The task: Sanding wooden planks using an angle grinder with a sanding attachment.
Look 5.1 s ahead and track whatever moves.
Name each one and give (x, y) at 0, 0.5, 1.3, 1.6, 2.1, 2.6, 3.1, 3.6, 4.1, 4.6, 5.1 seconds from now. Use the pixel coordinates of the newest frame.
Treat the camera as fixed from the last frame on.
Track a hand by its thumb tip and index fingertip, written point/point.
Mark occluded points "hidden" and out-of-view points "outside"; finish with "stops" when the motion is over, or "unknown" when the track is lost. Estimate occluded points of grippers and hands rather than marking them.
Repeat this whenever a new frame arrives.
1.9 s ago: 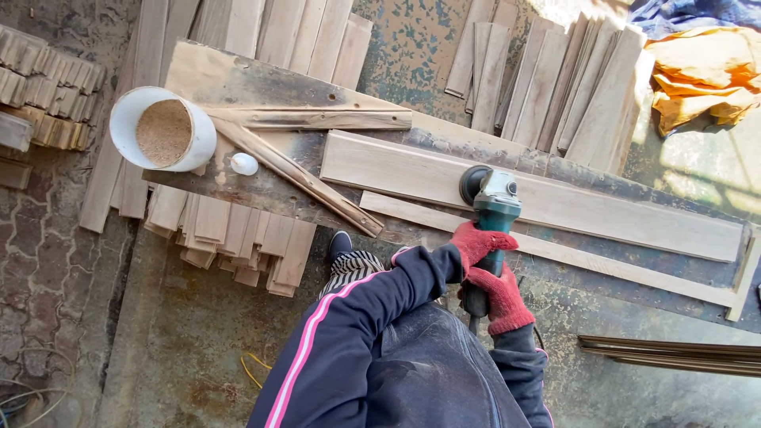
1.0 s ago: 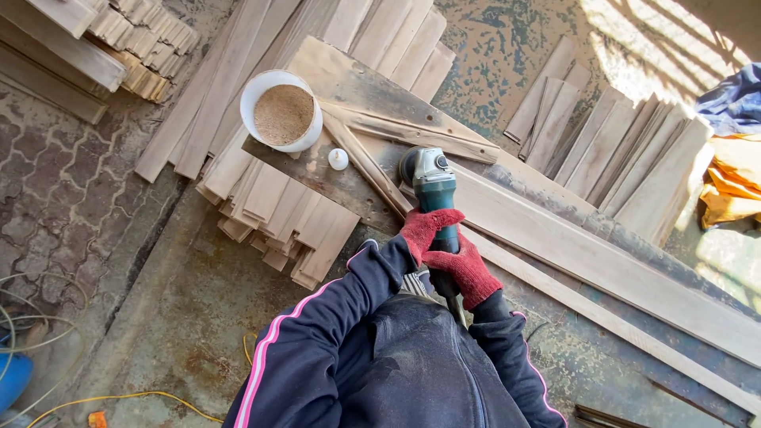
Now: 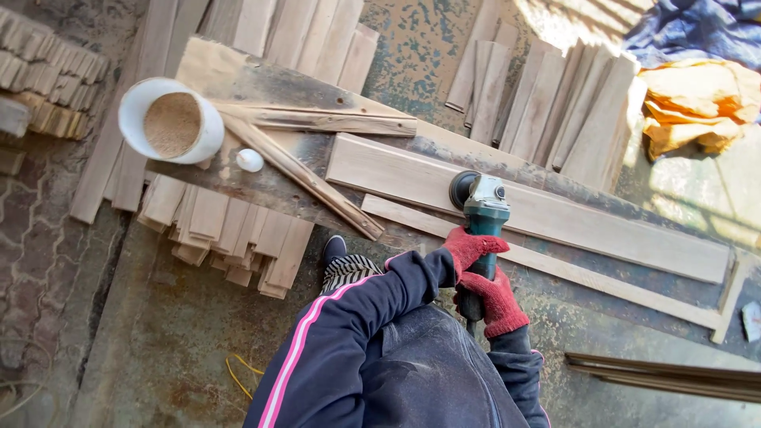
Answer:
teal and silver angle grinder: (483, 226) (399, 185) (479, 219) (500, 226) (430, 202) (376, 210) (492, 219) (517, 221) (428, 204) (477, 219) (487, 215)
left hand: (502, 244)/(486, 231) (419, 193)/(410, 189) (500, 238)/(485, 225) (518, 244)/(500, 231) (449, 214)/(437, 208) (397, 212)/(386, 209) (507, 233)/(491, 224) (530, 232)/(513, 221) (443, 206)/(429, 203) (493, 230)/(479, 223) (500, 222)/(486, 218)
right hand: (450, 280)/(464, 269) (380, 241)/(397, 229) (446, 266)/(460, 257) (468, 273)/(480, 262) (411, 258)/(425, 244) (356, 270)/(374, 243) (470, 268)/(482, 256) (498, 269)/(508, 256) (422, 257)/(430, 232) (460, 268)/(469, 253) (477, 262)/(483, 245)

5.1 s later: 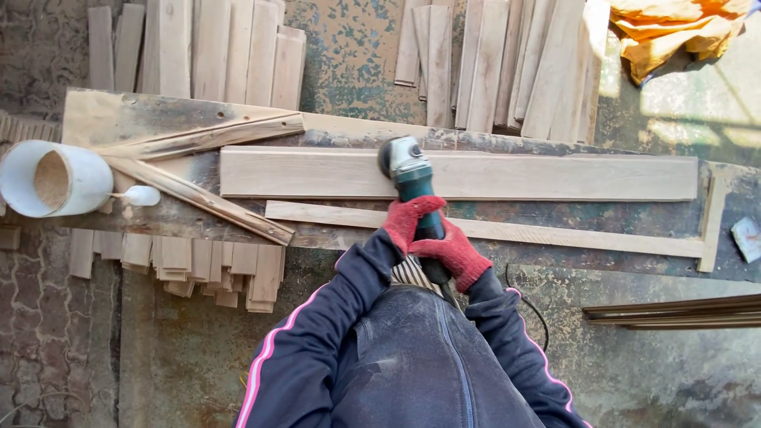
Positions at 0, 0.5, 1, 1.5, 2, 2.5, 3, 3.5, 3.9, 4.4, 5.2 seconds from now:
teal and silver angle grinder: (419, 196) (465, 204) (371, 214) (450, 222) (352, 220) (446, 229) (391, 223) (392, 210) (493, 210) (426, 220) (408, 217)
left hand: (438, 200)/(429, 197) (485, 215)/(471, 208) (397, 219)/(389, 216) (471, 235)/(458, 225) (379, 222)/(371, 219) (465, 241)/(453, 229) (414, 228)/(405, 223) (415, 215)/(406, 212) (512, 225)/(496, 215) (451, 230)/(437, 224) (435, 222)/(422, 218)
right hand: (405, 249)/(416, 228) (443, 258)/(457, 245) (364, 278)/(379, 251) (423, 279)/(438, 260) (348, 282)/(360, 254) (421, 285)/(437, 265) (377, 283)/(391, 255) (384, 270)/(395, 241) (465, 265)/(478, 251) (421, 279)/(431, 253) (398, 276)/(410, 248)

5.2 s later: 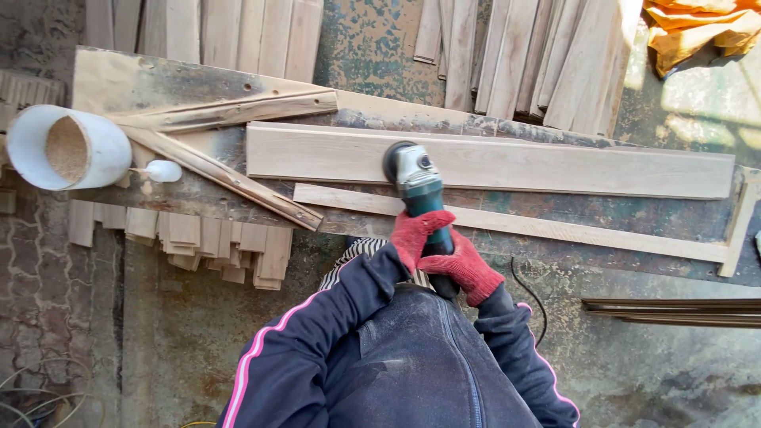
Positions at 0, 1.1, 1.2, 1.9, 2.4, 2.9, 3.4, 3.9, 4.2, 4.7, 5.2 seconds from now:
teal and silver angle grinder: (424, 206) (552, 199) (563, 202) (447, 185) (519, 194) (491, 209) (535, 213) (468, 206) (405, 194) (529, 195) (522, 195)
left hand: (452, 212)/(438, 207) (573, 211)/(548, 201) (581, 212)/(556, 202) (466, 190)/(450, 186) (536, 205)/(518, 195) (513, 223)/(491, 213) (558, 229)/(535, 216) (487, 214)/(471, 209) (431, 196)/(415, 195) (547, 214)/(529, 203) (544, 212)/(522, 201)
right hand: (412, 268)/(425, 239) (540, 253)/(546, 236) (548, 257)/(555, 240) (450, 250)/(453, 211) (503, 250)/(511, 230) (480, 269)/(488, 244) (511, 267)/(521, 249) (463, 266)/(470, 240) (412, 258)/(414, 221) (509, 252)/(518, 235) (499, 254)/(508, 235)

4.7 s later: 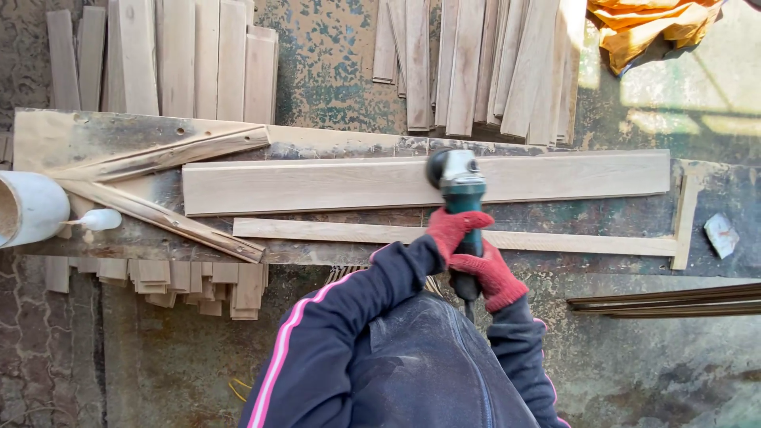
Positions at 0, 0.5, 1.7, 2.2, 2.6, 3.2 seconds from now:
teal and silver angle grinder: (463, 204) (455, 205) (357, 202) (507, 202) (465, 215) (358, 212)
left hand: (483, 221)/(470, 210) (480, 220)/(464, 208) (380, 201)/(371, 200) (523, 215)/(505, 206) (484, 230)/(467, 217) (381, 213)/(373, 213)
right hand: (441, 263)/(453, 245) (431, 267)/(442, 246) (355, 260)/(361, 224) (481, 256)/(490, 239) (442, 271)/(453, 251) (353, 269)/(363, 239)

